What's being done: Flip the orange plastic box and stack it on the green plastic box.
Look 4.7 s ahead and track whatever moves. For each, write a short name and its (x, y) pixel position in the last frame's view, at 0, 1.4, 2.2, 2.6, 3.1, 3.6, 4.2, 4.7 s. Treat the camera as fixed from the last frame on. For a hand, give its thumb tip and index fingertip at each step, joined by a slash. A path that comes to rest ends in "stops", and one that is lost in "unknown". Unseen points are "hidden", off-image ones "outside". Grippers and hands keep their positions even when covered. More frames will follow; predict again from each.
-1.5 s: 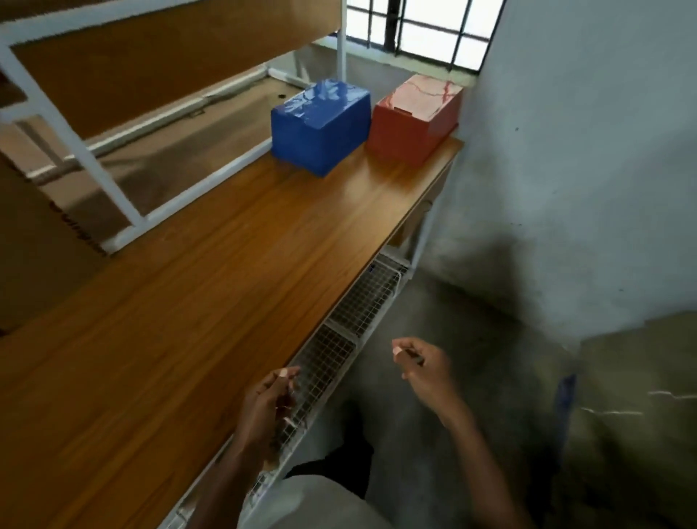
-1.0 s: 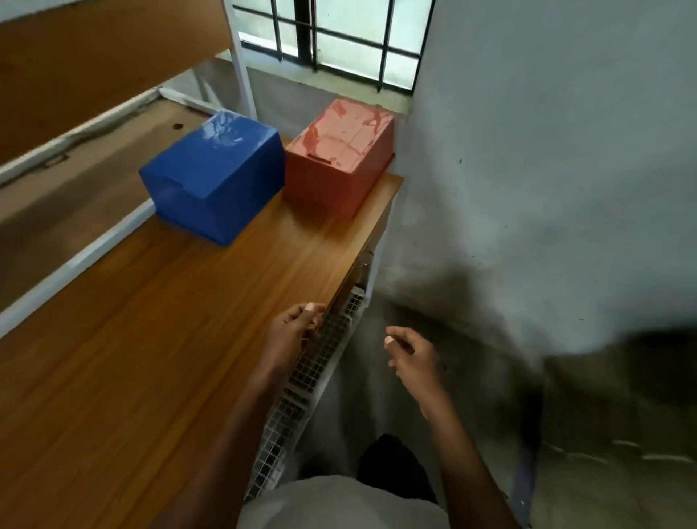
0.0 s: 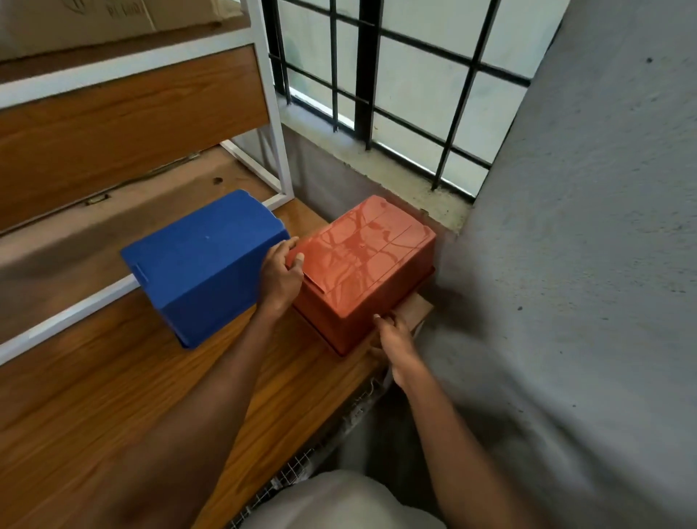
orange plastic box: (362, 268) (381, 300) (349, 317) (317, 344) (316, 343) (302, 376) outside outside
left hand: (301, 251)/(297, 238) (308, 337)/(318, 348) (293, 307)/(302, 301) (246, 328)/(259, 324) (244, 343)/(257, 338) (221, 395)/(235, 383) outside unknown
right hand: (375, 314)/(384, 308) (437, 318)/(426, 310) (321, 339)/(325, 340) (335, 325)/(335, 321) (359, 321)/(368, 306) (353, 341)/(350, 338) (123, 514)/(112, 516) outside

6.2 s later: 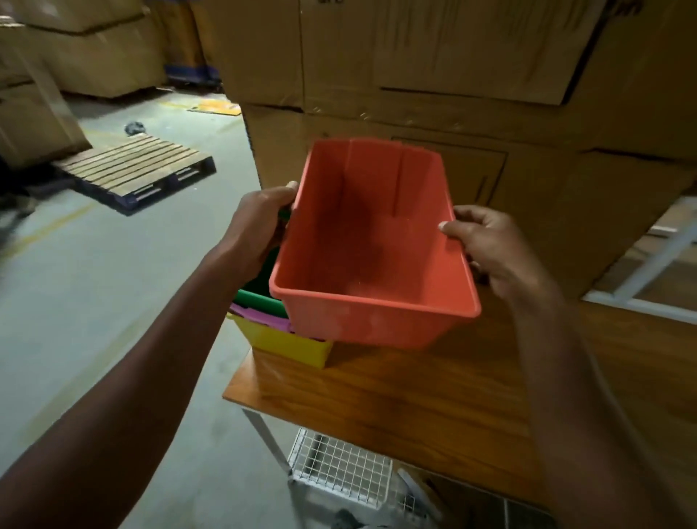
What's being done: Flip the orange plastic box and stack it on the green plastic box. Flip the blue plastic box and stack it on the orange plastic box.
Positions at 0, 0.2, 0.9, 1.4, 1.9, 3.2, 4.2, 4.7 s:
orange plastic box: (375, 242) (362, 220) (304, 213) (289, 190) (299, 196) (290, 239) (283, 242) (283, 242)
left hand: (294, 184)/(314, 206) (285, 166)/(299, 186) (337, 139)/(357, 131) (286, 131)/(289, 136) (262, 151)/(275, 154) (249, 201)/(263, 220) (265, 193)/(273, 192) (415, 365)/(431, 376)
right hand: (441, 222)/(439, 213) (427, 200)/(419, 197) (355, 146)/(346, 143) (340, 128)/(357, 117) (375, 173)/(368, 178) (347, 213)/(328, 227) (370, 261)/(376, 260) (486, 472)/(477, 459)

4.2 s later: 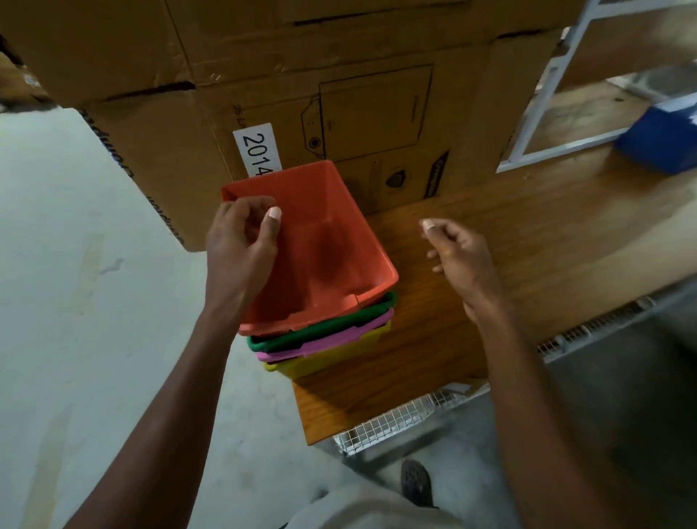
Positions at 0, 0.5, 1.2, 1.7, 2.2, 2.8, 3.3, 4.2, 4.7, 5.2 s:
blue plastic box: (661, 139) (661, 139) (661, 139) (661, 139) (661, 139) (661, 139) outside outside outside outside
left hand: (270, 206)/(271, 201) (540, 286)/(552, 286) (636, 308)/(643, 319) outside outside outside/(692, 126) outside outside outside outside
right hand: (430, 221)/(421, 218) (608, 327)/(592, 324) outside outside outside outside outside outside outside outside

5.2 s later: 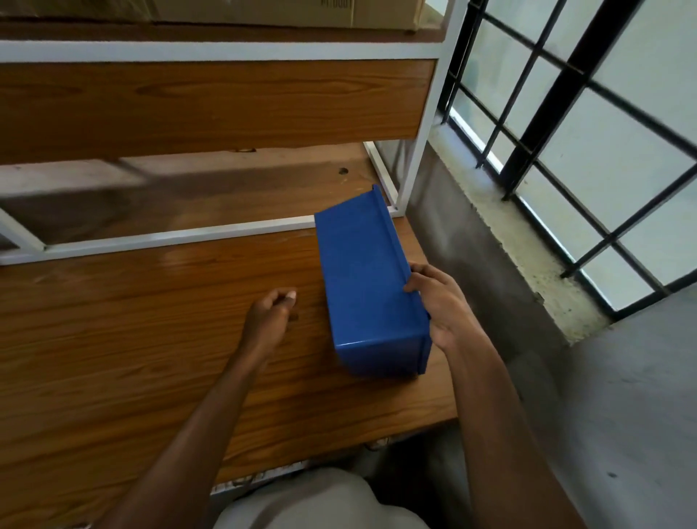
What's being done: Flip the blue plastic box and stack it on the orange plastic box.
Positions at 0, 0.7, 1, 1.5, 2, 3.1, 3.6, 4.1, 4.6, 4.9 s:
blue plastic box: (370, 284) (299, 305) (303, 307) (289, 327) (149, 426) outside outside outside outside outside
left hand: (289, 291)/(298, 289) (230, 297)/(249, 299) (230, 302)/(228, 291) (209, 333)/(214, 323) outside/(9, 492) unknown
right hand: (402, 289)/(396, 273) (325, 291)/(324, 276) (335, 284)/(355, 267) (342, 288)/(333, 296) (184, 363)/(178, 375) outside outside unknown

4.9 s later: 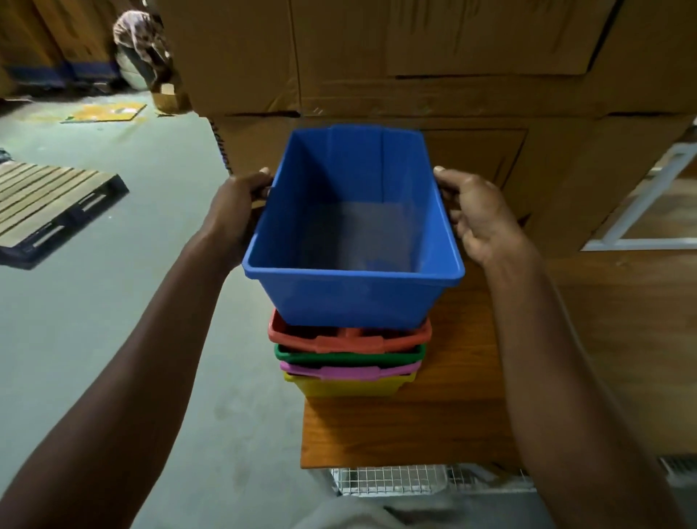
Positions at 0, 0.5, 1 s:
blue plastic box: (353, 227) (355, 245) (351, 258)
left hand: (268, 175)/(289, 185) (273, 212)/(291, 222) (272, 229)/(285, 237)
right hand: (430, 171)/(419, 182) (421, 209)/(410, 220) (411, 228)/(401, 233)

